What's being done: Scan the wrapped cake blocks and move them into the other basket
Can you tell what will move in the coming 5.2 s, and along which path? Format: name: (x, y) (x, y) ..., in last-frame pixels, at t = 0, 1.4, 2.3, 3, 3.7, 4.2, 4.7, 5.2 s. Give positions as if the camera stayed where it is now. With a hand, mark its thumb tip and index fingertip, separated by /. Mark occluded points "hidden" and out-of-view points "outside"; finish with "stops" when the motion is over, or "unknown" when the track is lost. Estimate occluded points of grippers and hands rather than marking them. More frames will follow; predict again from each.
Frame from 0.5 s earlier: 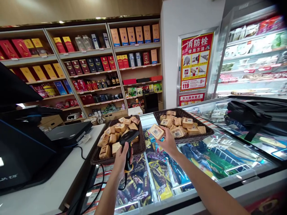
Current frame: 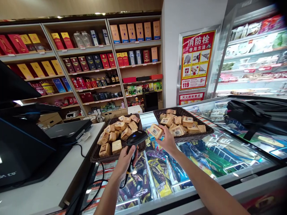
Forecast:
black handheld barcode scanner: (135, 142) (117, 139) (118, 139) (128, 141) (134, 142) (127, 139) (119, 138) (94, 141)
wrapped cake block: (134, 136) (134, 136) (133, 137) (150, 131) (154, 132) (179, 119) stops
left hand: (136, 145)/(136, 151) (117, 138)/(121, 146) (118, 139)/(123, 146) (128, 141)/(132, 146) (132, 144)/(135, 149) (127, 140)/(131, 143) (117, 138)/(124, 141) (99, 139)/(102, 146)
right hand: (157, 138)/(158, 127) (143, 135)/(143, 132) (135, 143)/(132, 134) (148, 137)/(154, 124) (156, 136)/(156, 123) (178, 120)/(181, 115) (188, 123)/(183, 120) (140, 135)/(138, 134)

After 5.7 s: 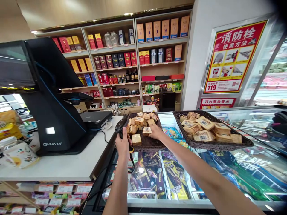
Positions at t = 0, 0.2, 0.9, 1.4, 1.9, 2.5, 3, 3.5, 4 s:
black handheld barcode scanner: (122, 127) (136, 128) (153, 133) (153, 133) (153, 131) (147, 118) (137, 123) (144, 131) (157, 135)
wrapped cake block: (147, 131) (156, 126) (171, 129) (171, 129) (174, 119) hidden hidden hidden hidden
wrapped cake block: (154, 116) (154, 116) (154, 116) (154, 116) (154, 116) (154, 116) (148, 116) (166, 123) (178, 132)
left hand: (126, 127)/(127, 134) (136, 128)/(139, 133) (153, 135)/(152, 141) (154, 135)/(153, 142) (153, 131)/(155, 136) (149, 115)/(148, 124) (137, 120)/(140, 128) (145, 128)/(147, 136) (158, 131)/(158, 140)
right hand: (150, 135)/(149, 127) (158, 132)/(158, 124) (171, 134)/(173, 126) (171, 134)/(173, 127) (174, 124)/(176, 118) (175, 115)/(174, 112) (148, 118)/(148, 116) (166, 128)/(168, 122) (181, 135)/(185, 132)

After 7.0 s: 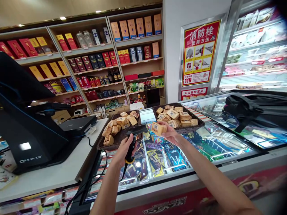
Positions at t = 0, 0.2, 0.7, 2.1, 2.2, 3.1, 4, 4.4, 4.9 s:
black handheld barcode scanner: (135, 134) (139, 134) (149, 128) (85, 145) (85, 145) (118, 135) (130, 126) (123, 128) (93, 143)
wrapped cake block: (158, 129) (161, 129) (177, 120) (192, 114) stops
wrapped cake block: hidden hidden hidden (106, 131) (107, 131) (134, 125) (166, 104) hidden hidden
left hand: (134, 133)/(138, 139) (139, 133)/(141, 141) (149, 128)/(148, 137) (82, 144)/(92, 153) (81, 144)/(91, 152) (122, 138)/(121, 147) (132, 128)/(131, 135) (124, 129)/(125, 134) (94, 142)/(98, 151)
right hand: (162, 135)/(159, 123) (165, 135)/(162, 124) (177, 126)/(179, 114) (103, 134)/(109, 128) (103, 132)/(109, 127) (136, 124)/(139, 122) (166, 103)/(168, 101) (157, 108)/(156, 108) (116, 138)/(117, 133)

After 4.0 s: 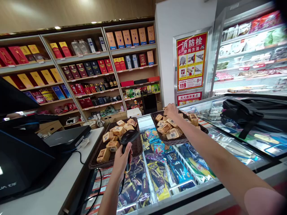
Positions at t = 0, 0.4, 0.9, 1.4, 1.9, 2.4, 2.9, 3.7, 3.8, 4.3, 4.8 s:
black handheld barcode scanner: (129, 140) (120, 142) (84, 164) (98, 161) (132, 149) (143, 143) (138, 142) (78, 171) (75, 174) (100, 162) (138, 150)
wrapped cake block: hidden hidden (112, 145) (124, 143) (149, 135) (175, 118) (184, 111) hidden hidden hidden hidden
wrapped cake block: (104, 156) (104, 156) (104, 156) (104, 156) (104, 156) (104, 156) (104, 156) (104, 156) (103, 158) (128, 142) (159, 140)
left hand: (131, 142)/(130, 150) (122, 144)/(124, 149) (85, 164)/(90, 175) (99, 161)/(102, 171) (133, 152)/(134, 158) (146, 146)/(144, 154) (140, 145)/(139, 152) (78, 171)/(84, 182) (75, 174)/(83, 182) (101, 164)/(105, 171) (139, 153)/(138, 163)
right hand: (166, 110)/(168, 108) (157, 116)/(156, 116) (113, 152)/(114, 147) (125, 144)/(128, 140) (150, 136)/(151, 132) (176, 119)/(179, 116) (185, 110)/(186, 111) (108, 160)/(105, 151) (103, 167)/(101, 157) (132, 149)/(127, 135) (167, 146)/(159, 132)

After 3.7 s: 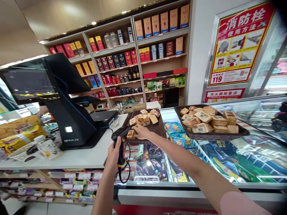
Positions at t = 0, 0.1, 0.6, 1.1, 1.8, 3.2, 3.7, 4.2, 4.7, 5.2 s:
black handheld barcode scanner: (120, 136) (118, 137) (136, 133) (168, 130) (173, 129) (125, 132) (141, 127) (169, 126) (168, 126) (154, 127)
wrapped cake block: (131, 134) (131, 135) (155, 124) (187, 128) (224, 106) hidden hidden hidden hidden hidden
wrapped cake block: hidden hidden hidden hidden hidden (142, 117) (158, 119) (181, 122) (180, 122) (194, 106)
left hand: (121, 136)/(123, 145) (120, 137)/(122, 145) (138, 134)/(139, 141) (171, 132)/(167, 140) (176, 130)/(171, 139) (125, 132)/(128, 140) (144, 129)/(144, 135) (174, 130)/(169, 138) (172, 130)/(168, 138) (157, 128)/(156, 135)
right hand: (135, 137)/(133, 130) (131, 141)/(129, 134) (159, 130)/(154, 119) (195, 133)/(186, 120) (220, 108)/(225, 99) (143, 121)/(144, 114) (161, 124)/(160, 115) (183, 128)/(182, 118) (182, 127)/(182, 117) (193, 104)/(196, 103)

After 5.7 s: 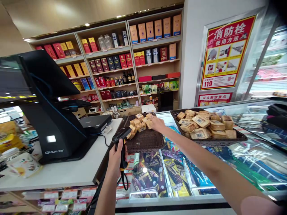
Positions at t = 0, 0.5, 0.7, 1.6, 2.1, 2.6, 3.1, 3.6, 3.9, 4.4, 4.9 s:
black handheld barcode scanner: (122, 138) (113, 144) (123, 143) (166, 134) (157, 131) (138, 124) (135, 127) (142, 128) (156, 129) (176, 130) (171, 130)
wrapped cake block: (131, 134) (130, 137) (140, 135) (182, 124) (201, 106) hidden hidden hidden hidden hidden hidden
wrapped cake block: (151, 116) (151, 116) (151, 116) (151, 116) (151, 116) (151, 116) (150, 117) (154, 117) (168, 121) (185, 124) (212, 112)
left hand: (124, 140)/(126, 145) (115, 146)/(118, 155) (126, 144)/(128, 153) (171, 138)/(166, 146) (162, 134)/(158, 140) (141, 124)/(140, 130) (138, 126)/(138, 132) (146, 129)/(145, 134) (162, 132)/(158, 138) (183, 135)/(175, 143) (177, 132)/(171, 140)
right hand: (150, 124)/(149, 122) (128, 135)/(131, 133) (141, 132)/(143, 133) (183, 122)/(184, 122) (201, 107)/(203, 103) (168, 109)/(167, 109) (151, 122)/(153, 118) (157, 117)/(158, 116) (172, 120)/(173, 118) (190, 123)/(190, 121) (220, 111)/(218, 112)

